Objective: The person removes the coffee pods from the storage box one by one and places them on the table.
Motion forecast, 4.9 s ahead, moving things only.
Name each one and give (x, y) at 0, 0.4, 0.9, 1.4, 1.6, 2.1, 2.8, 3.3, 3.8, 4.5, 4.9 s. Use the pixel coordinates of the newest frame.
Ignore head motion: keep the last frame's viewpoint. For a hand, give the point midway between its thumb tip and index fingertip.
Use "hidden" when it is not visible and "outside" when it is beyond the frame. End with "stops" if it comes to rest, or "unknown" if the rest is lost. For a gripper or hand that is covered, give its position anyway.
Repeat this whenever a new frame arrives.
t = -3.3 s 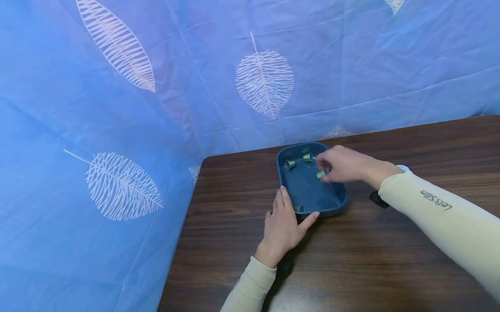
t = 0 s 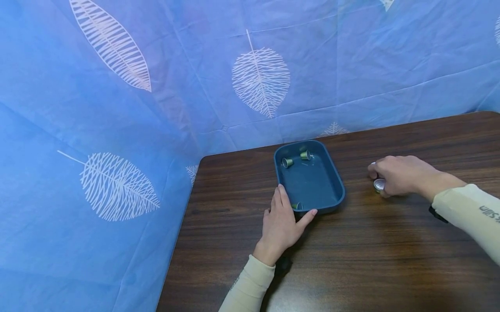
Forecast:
green coffee pod with silver lid: (295, 206) (295, 206) (295, 206) (295, 206) (295, 206) (295, 206) (295, 206) (295, 206) (295, 206) (295, 202) (299, 197)
right hand: (384, 187) (378, 177) (364, 162) (340, 159) (332, 160) (317, 171) (307, 190) (302, 199) (300, 204) (296, 204) (302, 200)

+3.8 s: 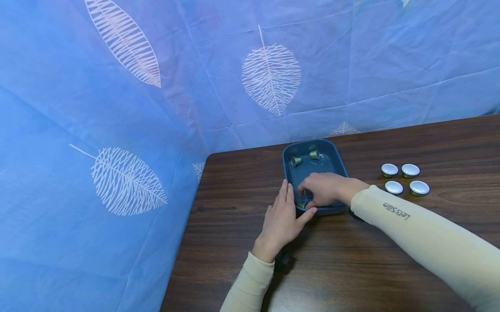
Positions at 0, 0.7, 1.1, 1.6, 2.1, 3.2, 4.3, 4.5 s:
green coffee pod with silver lid: (302, 205) (303, 202) (308, 197) (318, 185) (329, 177) (371, 175) (373, 184) (372, 184)
right hand: (308, 205) (304, 205) (310, 200) (320, 187) (332, 176) (375, 174) (377, 181) (377, 180)

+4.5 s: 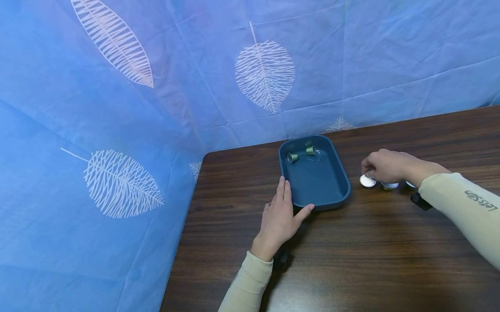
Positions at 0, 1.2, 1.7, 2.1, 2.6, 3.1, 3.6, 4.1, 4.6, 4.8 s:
right hand: (372, 176) (365, 177) (370, 183) (368, 179) (380, 151) (349, 150) (325, 153) (317, 152) stops

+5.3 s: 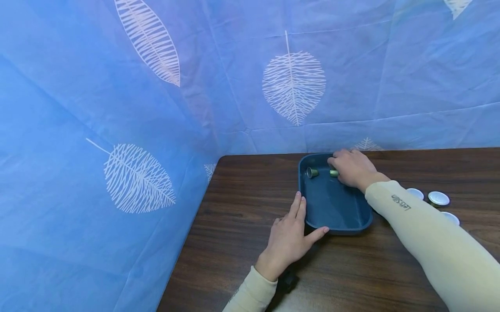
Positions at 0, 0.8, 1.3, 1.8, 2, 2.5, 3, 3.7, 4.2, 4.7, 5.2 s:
green coffee pod with silver lid: (334, 173) (353, 164) (384, 168) (389, 190) stops
right hand: (340, 170) (353, 168) (383, 172) (394, 192) (394, 193) (395, 194) (394, 193) (389, 182) (372, 163) (350, 168) (329, 173)

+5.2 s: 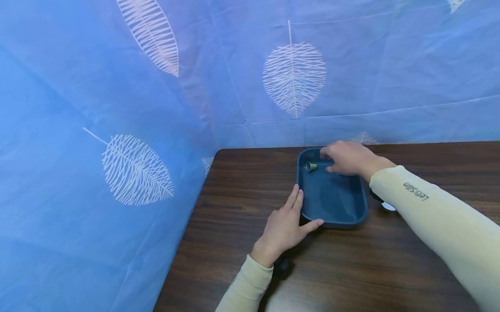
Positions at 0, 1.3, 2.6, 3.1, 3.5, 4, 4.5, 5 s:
green coffee pod with silver lid: (311, 166) (309, 167) (318, 162) (356, 149) (394, 170) (416, 204) (422, 222) (422, 226)
right hand: (329, 166) (314, 167) (320, 164) (357, 154) (394, 173) (415, 206) (422, 225) (420, 228)

